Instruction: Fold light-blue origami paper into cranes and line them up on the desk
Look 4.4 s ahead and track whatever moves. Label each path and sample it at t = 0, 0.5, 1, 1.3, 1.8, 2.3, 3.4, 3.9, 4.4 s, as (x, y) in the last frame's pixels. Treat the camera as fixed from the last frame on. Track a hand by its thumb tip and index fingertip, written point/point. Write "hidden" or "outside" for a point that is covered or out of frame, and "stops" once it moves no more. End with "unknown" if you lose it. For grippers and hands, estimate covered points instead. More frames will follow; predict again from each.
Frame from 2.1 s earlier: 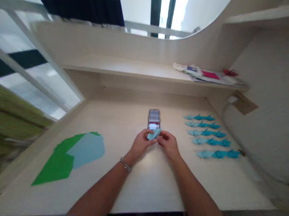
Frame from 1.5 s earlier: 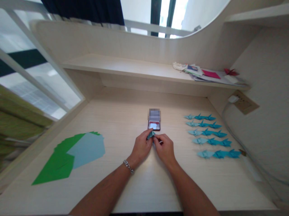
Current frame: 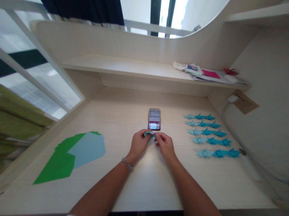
partly folded light-blue origami paper: (151, 135) (152, 138) (151, 136) (151, 137) (153, 140) stops
right hand: (157, 135)/(154, 135) (155, 140)/(155, 137) (153, 139)/(154, 138) (153, 142)/(155, 137) (157, 137)/(155, 134) (155, 138)/(155, 134) (156, 137)/(155, 134) (156, 137)/(155, 135) (157, 136)/(156, 134)

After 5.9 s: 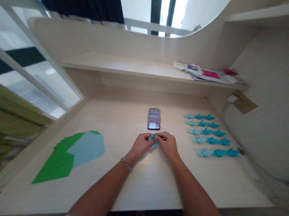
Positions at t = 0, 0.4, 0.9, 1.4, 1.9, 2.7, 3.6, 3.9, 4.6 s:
left hand: (156, 141)/(158, 139) (156, 141)/(158, 140) (155, 142)/(158, 140) (155, 143)/(158, 141) (156, 143)/(158, 140) (155, 138)/(156, 133) (155, 135)/(156, 131) stops
right hand: (156, 137)/(155, 135) (156, 137)/(155, 134) (157, 136)/(156, 135) (158, 136)/(157, 135) (158, 136)/(157, 135) (156, 137)/(156, 135) (160, 134)/(159, 130) stops

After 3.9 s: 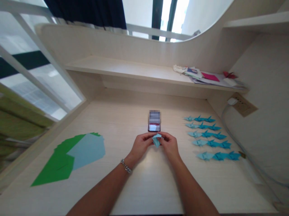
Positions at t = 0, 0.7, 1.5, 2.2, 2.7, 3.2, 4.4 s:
partly folded light-blue origami paper: (157, 140) (157, 140) (157, 141) (156, 142) (155, 141) (156, 143) (157, 146)
left hand: (156, 138)/(158, 134) (156, 138)/(159, 133) (156, 138)/(158, 133) (155, 136)/(159, 133) (155, 137)/(158, 134) (156, 138)/(158, 134) (158, 142)/(159, 140)

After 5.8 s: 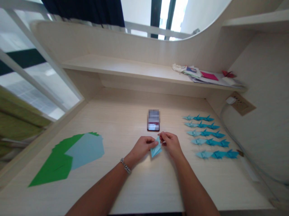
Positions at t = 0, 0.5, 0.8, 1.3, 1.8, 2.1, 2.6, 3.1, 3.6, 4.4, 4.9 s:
partly folded light-blue origami paper: (156, 149) (156, 150) (157, 146) (154, 136) (155, 136) (155, 138) (156, 143) (155, 143) (156, 138) (159, 141) (159, 139)
left hand: (159, 144)/(158, 148) (159, 145)/(158, 148) (158, 141)/(159, 143) (157, 140)/(156, 134) (157, 142)/(156, 133) (158, 144)/(158, 134) (155, 140)/(155, 138) (155, 140)/(153, 135) (159, 144)/(157, 139) (160, 146)/(158, 145) (160, 144)/(158, 145)
right hand: (162, 134)/(158, 136) (159, 138)/(158, 139) (158, 136)/(157, 135) (156, 137)/(155, 136) (157, 137)/(157, 134) (157, 138)/(157, 135) (159, 139)/(157, 137) (156, 140)/(158, 136) (156, 139)/(159, 133) (159, 136)/(161, 132) (163, 133)/(162, 132)

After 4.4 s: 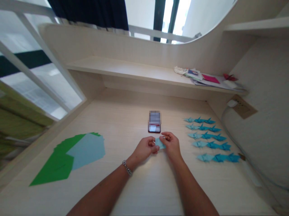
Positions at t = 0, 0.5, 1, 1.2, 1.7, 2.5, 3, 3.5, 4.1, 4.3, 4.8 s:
partly folded light-blue origami paper: (159, 143) (160, 141) (157, 139) (157, 138) (157, 138) (155, 136) (155, 133) (155, 133) (154, 133) (154, 133) (152, 138)
left hand: (161, 148)/(159, 147) (161, 146)/(159, 147) (155, 138)/(155, 138) (156, 139)/(156, 136) (155, 137)/(155, 135) (154, 139)/(154, 132) (156, 139)/(153, 130) (156, 140)/(155, 131) (154, 139)/(154, 131) stops
right hand: (160, 137)/(162, 134) (164, 135)/(163, 134) (159, 139)/(159, 137) (158, 140)/(158, 139) (158, 139)/(157, 137) (155, 144)/(156, 137) (158, 139)/(156, 134) stops

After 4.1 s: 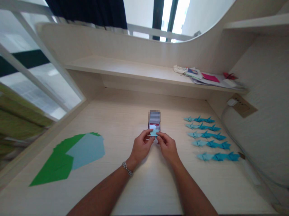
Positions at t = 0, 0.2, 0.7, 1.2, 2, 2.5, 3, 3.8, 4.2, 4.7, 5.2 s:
partly folded light-blue origami paper: (154, 133) (153, 133) (152, 137) (155, 143) (155, 144) (154, 142) (152, 139) (154, 140) (153, 140) (153, 140) (154, 142)
left hand: (154, 138)/(154, 131) (153, 138)/(154, 131) (153, 139)/(155, 132) (157, 143)/(158, 138) stops
right hand: (159, 138)/(156, 133) (158, 138)/(156, 134) (158, 138)/(155, 135) (160, 138)/(158, 137) (160, 137)/(159, 138) (158, 137)/(158, 138) (156, 139)/(154, 135) (159, 138)/(157, 135) (159, 138)/(157, 136) (158, 138)/(156, 137) (158, 140)/(154, 139)

